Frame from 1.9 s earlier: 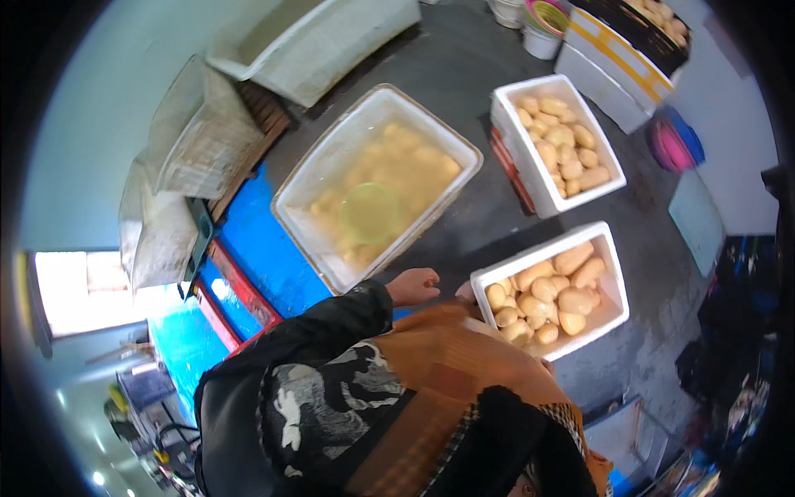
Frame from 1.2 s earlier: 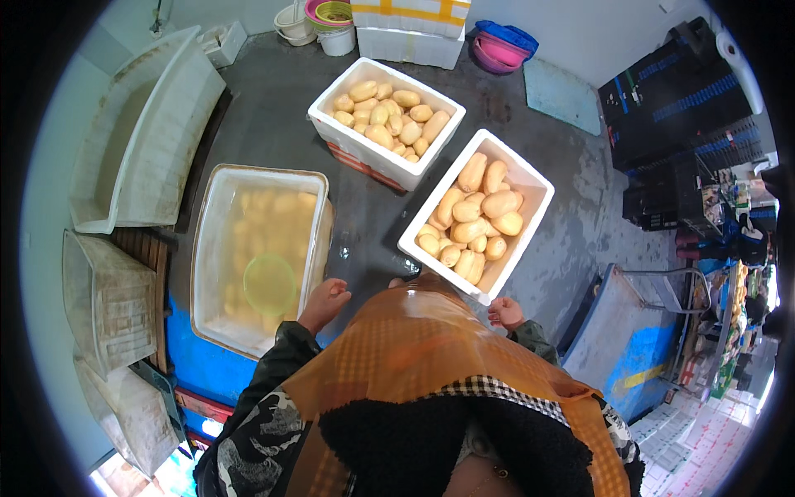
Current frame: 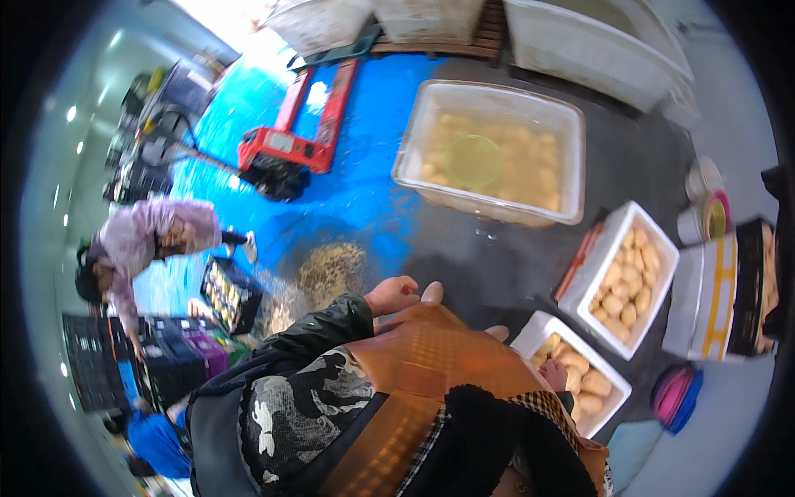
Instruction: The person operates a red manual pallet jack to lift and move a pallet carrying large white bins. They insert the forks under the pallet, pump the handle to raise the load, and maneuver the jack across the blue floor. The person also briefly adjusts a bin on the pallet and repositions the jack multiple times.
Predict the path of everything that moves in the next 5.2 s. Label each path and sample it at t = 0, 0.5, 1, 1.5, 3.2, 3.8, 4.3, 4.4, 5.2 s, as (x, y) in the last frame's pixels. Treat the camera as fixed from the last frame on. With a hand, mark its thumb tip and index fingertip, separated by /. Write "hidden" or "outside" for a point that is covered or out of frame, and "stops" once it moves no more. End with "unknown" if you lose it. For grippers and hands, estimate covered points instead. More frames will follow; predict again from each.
red pallet jack: (283, 149) (283, 149) (283, 149) (283, 149) hidden (272, 163) (241, 180) (239, 177) (251, 165)
left hand: (418, 301)/(414, 290) (346, 308)/(346, 302) (327, 299)/(326, 296) (318, 292)/(318, 293) (309, 305)/(315, 312) (276, 310)/(277, 314) (191, 307)/(177, 297) (184, 298)/(173, 283) (189, 283)/(186, 279)
right hand: (547, 359)/(544, 361) (495, 315)/(500, 316) (457, 248)/(463, 248) (410, 172)/(414, 173) unknown

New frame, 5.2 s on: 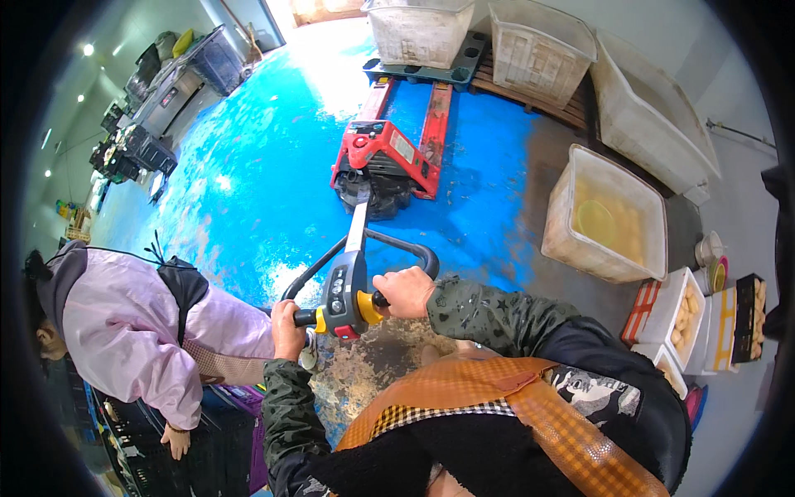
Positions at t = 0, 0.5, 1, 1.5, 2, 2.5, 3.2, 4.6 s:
red pallet jack: (376, 159) (375, 170) (415, 198) (436, 214) (435, 239) (500, 295) (554, 400) (623, 437)
left hand: (298, 319)/(296, 313) (288, 323)/(284, 319) (298, 369)/(291, 361) (342, 409)/(338, 408) (367, 437)/(365, 434) outside outside outside
right hand: (379, 309)/(385, 289) (371, 329)/(385, 294) (417, 375)/(424, 327) (457, 404)/(458, 369) (483, 422)/(482, 387) (569, 468)/(567, 433) (613, 492)/(616, 469) (682, 493)/(681, 469)

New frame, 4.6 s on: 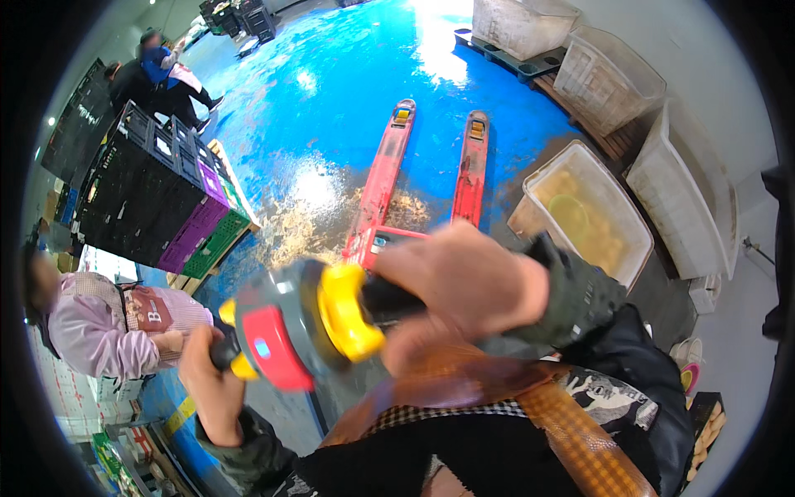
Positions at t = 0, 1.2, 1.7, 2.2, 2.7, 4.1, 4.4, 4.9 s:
red pallet jack: (400, 246) (408, 489) outside outside outside (344, 296) (324, 196) (305, 116)
left hand: (231, 350)/(217, 344) (292, 488)/(285, 489) outside outside outside (372, 429)/(362, 418) (319, 347)/(312, 338) (230, 248)/(229, 243)
right hand: (381, 359)/(406, 279) outside/(454, 478) outside outside outside (436, 375)/(455, 360) (376, 293)/(392, 282) (267, 195)/(286, 199)

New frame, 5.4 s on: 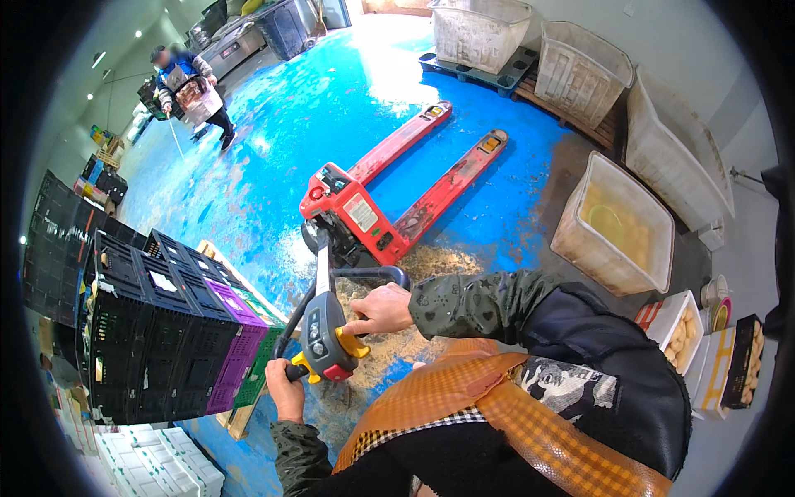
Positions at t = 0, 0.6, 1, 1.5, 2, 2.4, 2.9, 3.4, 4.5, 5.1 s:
red pallet jack: (347, 210) (321, 158) (318, 138) (304, 117) (287, 95) (278, 79) (230, 91) (246, 74) (240, 63) (224, 65)
left hand: (292, 374)/(288, 369) (202, 280)/(194, 276) (182, 240)/(182, 238) (187, 198)/(184, 197) (188, 148)/(188, 147) (192, 112)/(192, 109) (208, 112)/(205, 106) (208, 104)/(206, 98) (219, 84)/(219, 80) (212, 82)/(212, 78)
right hand: (346, 332)/(369, 320) (228, 234)/(250, 248) (212, 194)/(227, 214) (207, 160)/(225, 179) (201, 128)/(212, 143) (201, 104)/(201, 119) (212, 96)/(213, 112) (214, 93)/(221, 100) (211, 91)/(221, 86) (192, 96)/(202, 92)

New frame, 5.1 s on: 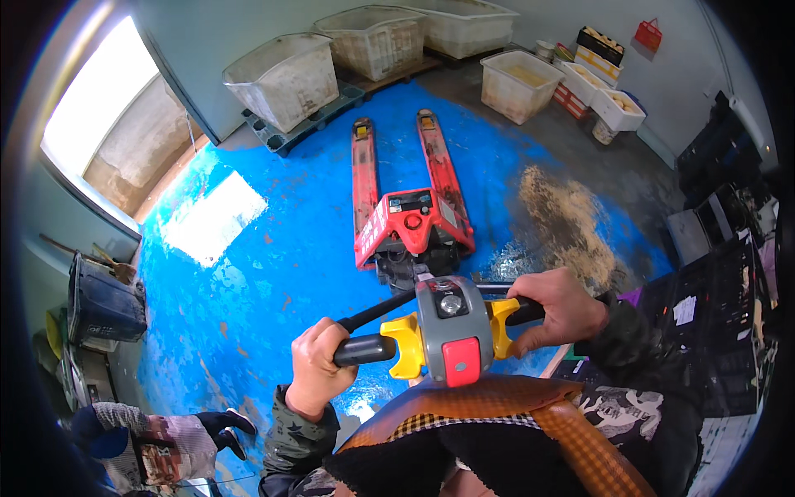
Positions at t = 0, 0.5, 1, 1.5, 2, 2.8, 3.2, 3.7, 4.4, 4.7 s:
red pallet jack: (411, 224) (414, 272) (358, 333) (350, 383) (412, 350) (399, 288) (322, 224) (306, 181) (321, 160) (337, 131)
left hand: (352, 354)/(346, 345) (356, 407)/(350, 404) (321, 445)/(317, 445) (327, 466)/(319, 466) (495, 484)/(492, 461) (482, 425)/(476, 412) (332, 387)/(338, 377) (222, 287)/(223, 281) (229, 257)/(231, 250) (239, 230)/(241, 224)
right hand: (511, 359)/(515, 304) (504, 429)/(517, 377) (433, 481)/(451, 458) (457, 492)/(480, 467) (600, 359)/(605, 350) (562, 316)/(563, 308) (420, 359)/(430, 349) (261, 289)/(286, 312) (257, 262)/(284, 281) (270, 234)/(298, 242)

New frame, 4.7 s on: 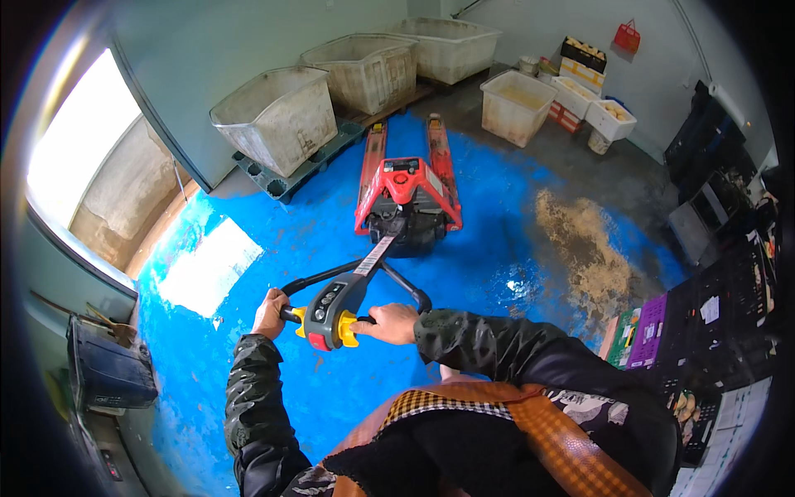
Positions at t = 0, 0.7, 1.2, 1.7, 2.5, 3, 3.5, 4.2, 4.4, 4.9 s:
red pallet jack: (405, 190) (360, 155) (375, 131) (425, 94) (452, 56) (477, 46) (480, 39) (506, 30) (512, 34) (518, 46)
left hand: (285, 313)/(287, 307) (250, 235)/(252, 229) (284, 197)/(288, 192) (363, 161)/(368, 156) (459, 100)/(456, 98) (516, 75)/(508, 74) (523, 53)/(515, 57) (527, 49)/(522, 47) (535, 59)/(531, 57) (545, 84)/(543, 82)
right hand: (352, 329)/(381, 329) (279, 243)/(285, 270) (317, 201)/(323, 226) (419, 161)/(427, 172) (502, 89)/(507, 94) (541, 64)/(542, 66) (544, 49)/(543, 49) (550, 45)/(540, 44) (556, 56)/(548, 52) (567, 79)/(564, 75)

